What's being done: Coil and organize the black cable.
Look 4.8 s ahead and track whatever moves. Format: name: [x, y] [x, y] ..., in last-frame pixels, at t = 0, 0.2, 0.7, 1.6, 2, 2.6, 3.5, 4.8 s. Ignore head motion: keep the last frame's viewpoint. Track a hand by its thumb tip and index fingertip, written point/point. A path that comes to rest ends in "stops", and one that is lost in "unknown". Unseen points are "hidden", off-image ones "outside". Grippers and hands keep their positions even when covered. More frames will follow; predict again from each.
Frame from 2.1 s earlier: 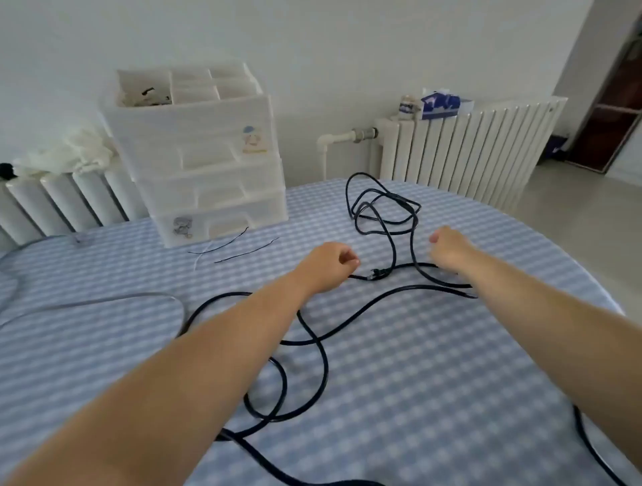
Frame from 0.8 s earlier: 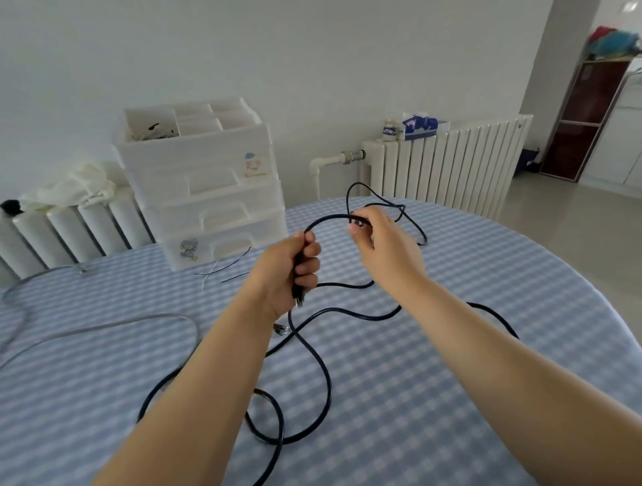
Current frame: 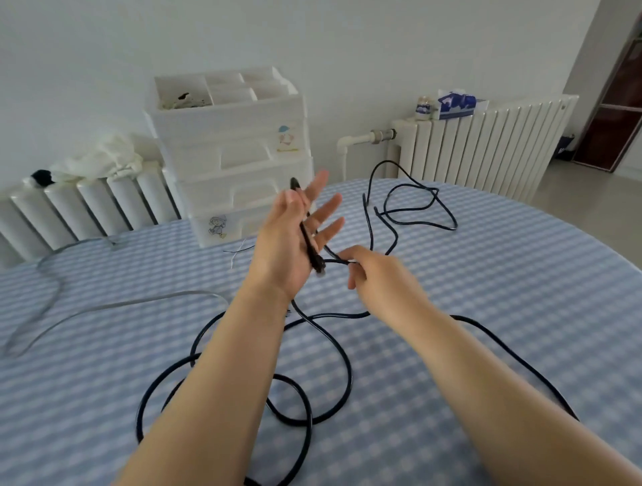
long black network cable: [316, 316] [323, 322] [341, 304] [346, 291] [350, 291] [362, 296] [341, 300] [393, 292]
left hand: [298, 194]/[315, 204] [339, 214]/[345, 230] [342, 215]/[334, 226] [315, 187]/[322, 231] [317, 189]/[330, 233] [309, 195]/[323, 220] [299, 187]/[333, 204] [382, 246]/[349, 271]
right hand: [355, 259]/[339, 251] [344, 267]/[327, 271] [341, 255]/[341, 246] [371, 217]/[354, 264] [372, 221]/[353, 243] [348, 249]/[331, 244] [328, 306]/[314, 260] [391, 253]/[374, 222]

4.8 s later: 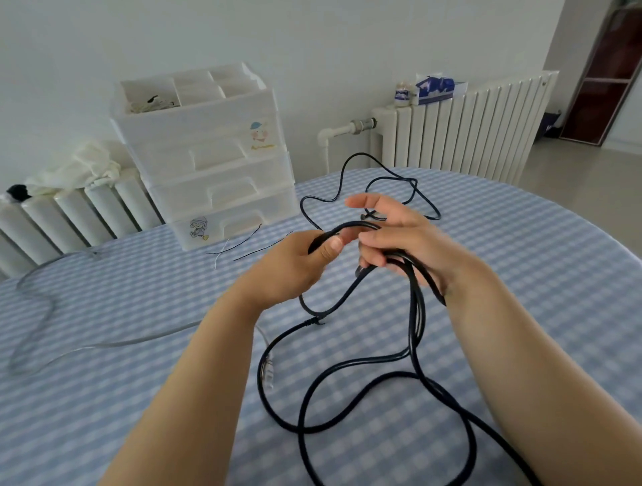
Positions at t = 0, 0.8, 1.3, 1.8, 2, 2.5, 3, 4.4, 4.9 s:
long black network cable: [361, 281] [351, 271] [339, 276] [338, 274] [327, 257] [323, 273] [316, 271] [333, 264] [349, 266]
left hand: [350, 236]/[321, 263] [285, 196]/[277, 232] [282, 195]/[296, 216] [287, 193]/[301, 218] [270, 185]/[281, 210] [198, 181]/[225, 197] [268, 187]/[294, 177] [287, 200]/[303, 240] [304, 201]/[323, 223]
right hand: [359, 242]/[342, 212] [365, 206]/[358, 194] [366, 216]/[352, 225] [368, 218]/[354, 228] [334, 231]/[326, 242] [312, 292]/[301, 261] [309, 271]/[302, 271] [382, 228]/[395, 245] [369, 241]/[370, 252]

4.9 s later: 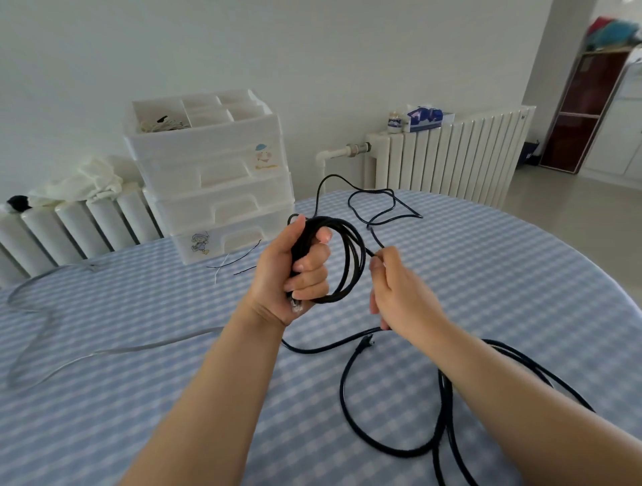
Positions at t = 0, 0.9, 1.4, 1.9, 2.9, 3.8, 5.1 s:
long black network cable: [351, 281] [327, 293] [340, 338] [353, 324] [354, 274] [366, 288] [324, 271]
left hand: [312, 219]/[330, 240] [244, 209]/[265, 229] [341, 242]/[338, 265] [342, 239]/[348, 299] [316, 234]/[293, 262] [324, 234]/[333, 260] [269, 214]/[281, 230]
right hand: [370, 257]/[370, 268] [361, 318]/[331, 291] [335, 304]/[337, 306] [342, 300]/[339, 289] [374, 266]/[390, 215] [373, 224]/[341, 248] [378, 302]/[359, 293]

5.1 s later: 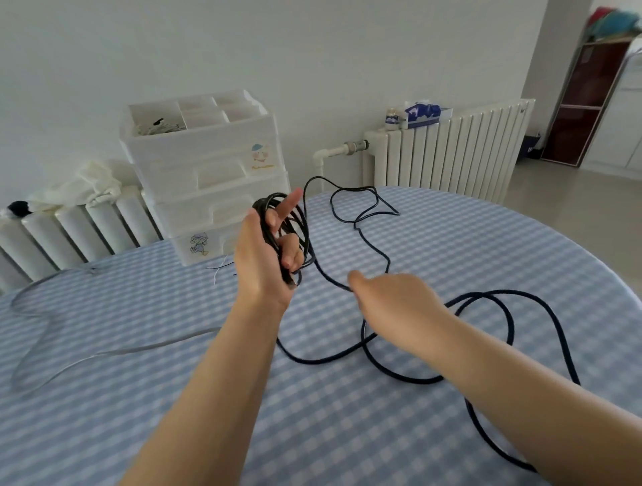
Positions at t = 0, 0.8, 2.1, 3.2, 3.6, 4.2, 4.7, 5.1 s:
long black network cable: [321, 271] [360, 321] [357, 272] [354, 259] [360, 261] [354, 258] [347, 264] [347, 263]
left hand: [264, 214]/[277, 230] [337, 240]/[344, 278] [319, 231]/[308, 263] [285, 234]/[286, 252] [329, 236]/[314, 266] [370, 257]/[343, 278] [321, 232]/[306, 265] [290, 209]/[289, 243]
right hand: [375, 301]/[356, 292] [354, 292]/[348, 280] [360, 243]/[382, 268] [472, 165]/[462, 182] [426, 204]/[425, 201] [423, 176]/[426, 181] [504, 175]/[481, 187] [482, 205]/[468, 230]

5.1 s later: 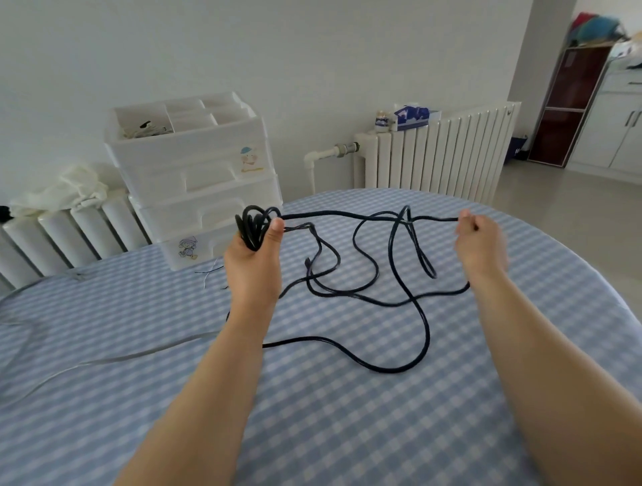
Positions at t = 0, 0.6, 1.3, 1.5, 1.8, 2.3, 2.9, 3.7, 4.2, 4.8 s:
long black network cable: [336, 266] [338, 281] [330, 276] [320, 268] [335, 285] [313, 259] [305, 272] [303, 272] [320, 285] [339, 286]
left hand: [277, 213]/[277, 246] [290, 222]/[283, 256] [295, 218]/[287, 254] [311, 217]/[300, 255] [305, 212]/[285, 255] [243, 191]/[257, 230] [258, 196]/[305, 209] [236, 195]/[265, 227] [289, 208]/[306, 254] [315, 222]/[353, 270]
right hand: [469, 206]/[456, 231] [401, 231]/[393, 232] [400, 201]/[399, 183] [336, 212]/[347, 197] [356, 210]/[334, 236] [316, 257]/[306, 272] [309, 290]/[302, 293] [294, 297]/[296, 264] [320, 237]/[321, 244] [350, 217]/[333, 227]

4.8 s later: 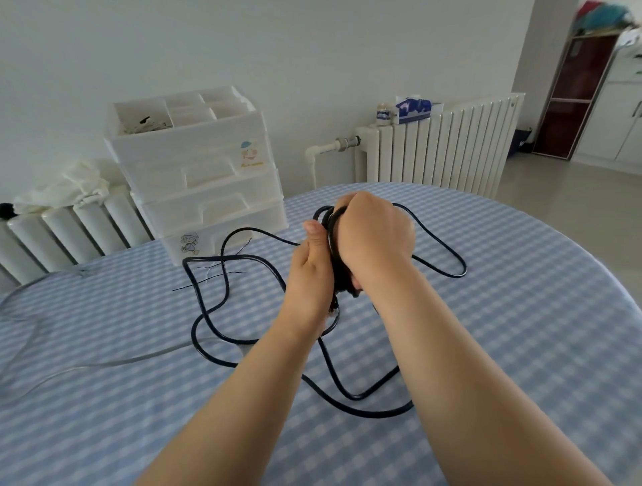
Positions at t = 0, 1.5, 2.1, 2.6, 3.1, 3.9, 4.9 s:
long black network cable: [339, 279] [319, 259] [278, 260] [299, 249] [307, 241] [326, 268] [333, 277]
left hand: [314, 214]/[353, 262] [260, 192]/[302, 186] [222, 189]/[247, 178] [296, 208]/[302, 194] [321, 223]/[329, 240] [319, 235]/[308, 248] [307, 227]/[297, 253]
right hand: [350, 210]/[333, 220] [349, 227]/[316, 262] [333, 308]/[310, 299] [322, 295]/[324, 301] [315, 281]/[328, 275] [343, 296]/[365, 266] [362, 204]/[360, 220]

